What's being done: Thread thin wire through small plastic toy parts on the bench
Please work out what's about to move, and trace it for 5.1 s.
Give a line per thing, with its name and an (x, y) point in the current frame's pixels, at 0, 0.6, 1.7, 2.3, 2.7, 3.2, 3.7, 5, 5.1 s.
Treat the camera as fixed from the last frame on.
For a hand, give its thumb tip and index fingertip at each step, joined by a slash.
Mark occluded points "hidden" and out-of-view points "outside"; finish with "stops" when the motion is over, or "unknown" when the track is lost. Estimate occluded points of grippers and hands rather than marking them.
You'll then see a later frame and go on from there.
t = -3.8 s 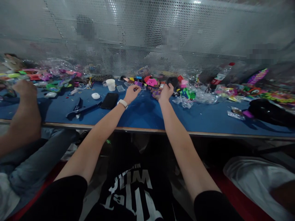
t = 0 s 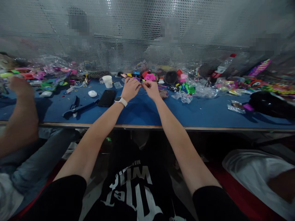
left hand: (142, 86)/(142, 87) (140, 86)/(140, 87) (140, 85)/(141, 85) (138, 87)/(139, 88) (138, 86)/(139, 86) (141, 82)/(139, 86) (140, 81)/(139, 86) (138, 92)/(139, 93) (139, 92)/(140, 92)
right hand: (137, 84)/(142, 87) (137, 87)/(141, 88) (137, 81)/(141, 88) (137, 85)/(139, 87) (139, 83)/(141, 83) (141, 80)/(142, 81) (138, 82)/(140, 80) (142, 92)/(140, 92) (142, 92)/(140, 92)

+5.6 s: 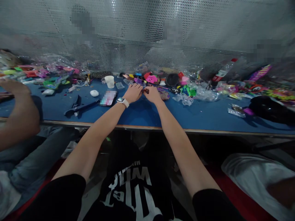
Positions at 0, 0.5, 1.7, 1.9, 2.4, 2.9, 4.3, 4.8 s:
thin pale wire: (143, 92) (146, 91) (144, 90) (145, 91) (143, 96) (141, 96) stops
left hand: (141, 92)/(142, 92) (143, 91)/(145, 90) (142, 89)/(144, 88) (142, 91)/(144, 88) (141, 94)/(142, 97) (136, 95)/(136, 96) (135, 91)/(135, 90) (131, 95)/(131, 95)
right hand: (144, 92)/(141, 92) (145, 90)/(142, 91) (144, 88)/(142, 90) (144, 89)/(142, 90) (145, 96)/(143, 97) (145, 96)/(143, 95) (148, 99)/(144, 98) (146, 99)/(143, 99)

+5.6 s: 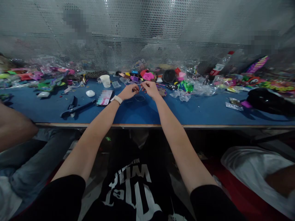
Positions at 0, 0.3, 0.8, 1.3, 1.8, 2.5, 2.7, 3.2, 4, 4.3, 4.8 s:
left hand: (137, 93)/(138, 92) (137, 97)/(137, 96) (140, 90)/(139, 90) (140, 85)/(138, 87) (140, 85)/(139, 85) (140, 87)/(139, 87) (142, 88)/(140, 88) (142, 90)/(140, 88) stops

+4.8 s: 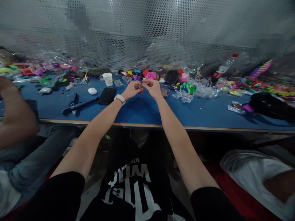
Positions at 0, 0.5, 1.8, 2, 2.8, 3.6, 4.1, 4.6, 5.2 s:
thin pale wire: (142, 91) (142, 91) (142, 90) (142, 90) (142, 89) (141, 89) (142, 83) (142, 86) (141, 88)
left hand: (145, 90)/(141, 89) (145, 88)/(141, 89) (146, 85)/(141, 86) (146, 83)/(141, 86) (145, 84)/(141, 86) stops
right hand: (139, 82)/(142, 83) (139, 83)/(141, 83) (140, 83)/(139, 80) (140, 83)/(138, 81) (140, 83)/(137, 79) (139, 82)/(137, 79) (139, 81)/(138, 78) (137, 82)/(140, 78) (139, 83)/(140, 82)

